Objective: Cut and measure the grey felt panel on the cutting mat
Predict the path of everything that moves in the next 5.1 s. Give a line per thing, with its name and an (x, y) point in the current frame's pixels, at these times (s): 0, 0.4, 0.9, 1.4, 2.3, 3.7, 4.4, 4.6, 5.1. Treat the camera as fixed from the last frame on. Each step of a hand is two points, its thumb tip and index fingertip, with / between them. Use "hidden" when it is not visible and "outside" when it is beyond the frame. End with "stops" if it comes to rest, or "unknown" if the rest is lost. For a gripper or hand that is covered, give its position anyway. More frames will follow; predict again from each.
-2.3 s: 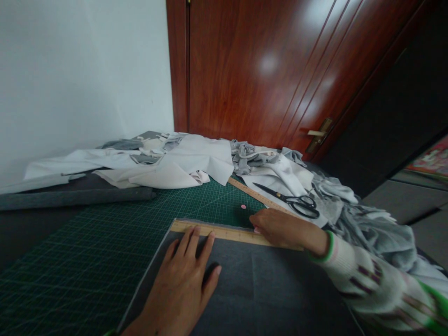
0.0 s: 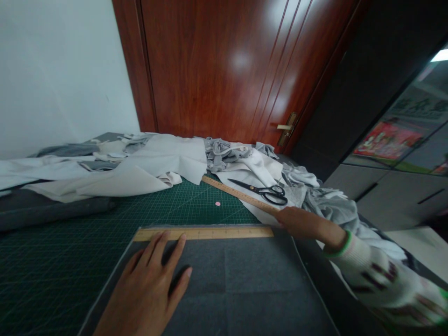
grey felt panel: (224, 289) (224, 289) (224, 289) (224, 289) (224, 289) (217, 293) (170, 328) (162, 331) (178, 318)
light wooden ruler: (204, 233) (204, 233) (206, 251) (211, 260) (217, 263) (257, 188) (281, 196) stops
pink tailor's chalk: hidden hidden hidden (234, 190) (217, 195) stops
left hand: (188, 268)/(184, 241) (188, 267)/(184, 235) (192, 264)/(195, 246) (189, 268)/(197, 258) (185, 272)/(189, 263) (143, 266)/(125, 268) (124, 203)/(130, 194) (150, 178)/(152, 170) (223, 257)/(219, 225)
right hand: (282, 224)/(278, 225) (291, 218)/(293, 226) (281, 204)/(284, 209) (230, 191)/(235, 193) (251, 239)/(247, 227) (279, 208)/(275, 203) (285, 295)/(287, 279) outside/(272, 330) outside

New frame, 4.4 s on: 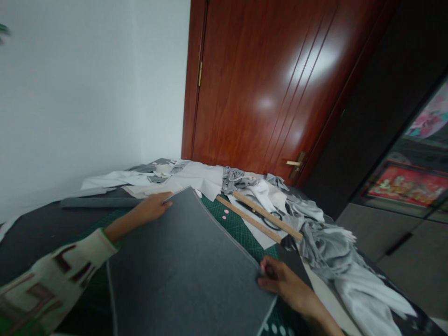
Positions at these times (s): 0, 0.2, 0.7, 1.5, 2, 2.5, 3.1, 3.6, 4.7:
grey felt panel: (183, 275) (180, 271) (187, 276) (184, 252) stops
light wooden ruler: (266, 215) (266, 215) (266, 215) (266, 215) (266, 215) (259, 208) (251, 208) (235, 211) (242, 217)
left hand: (171, 202)/(174, 199) (186, 190)/(188, 186) (222, 254)/(224, 232) unknown
right hand: (257, 284)/(263, 277) (247, 324)/(242, 298) (230, 317)/(235, 322) (270, 302)/(275, 322) (300, 279)/(304, 298) (279, 224)/(282, 218) (272, 224)/(273, 227) (253, 225)/(255, 222) (272, 218)/(276, 220)

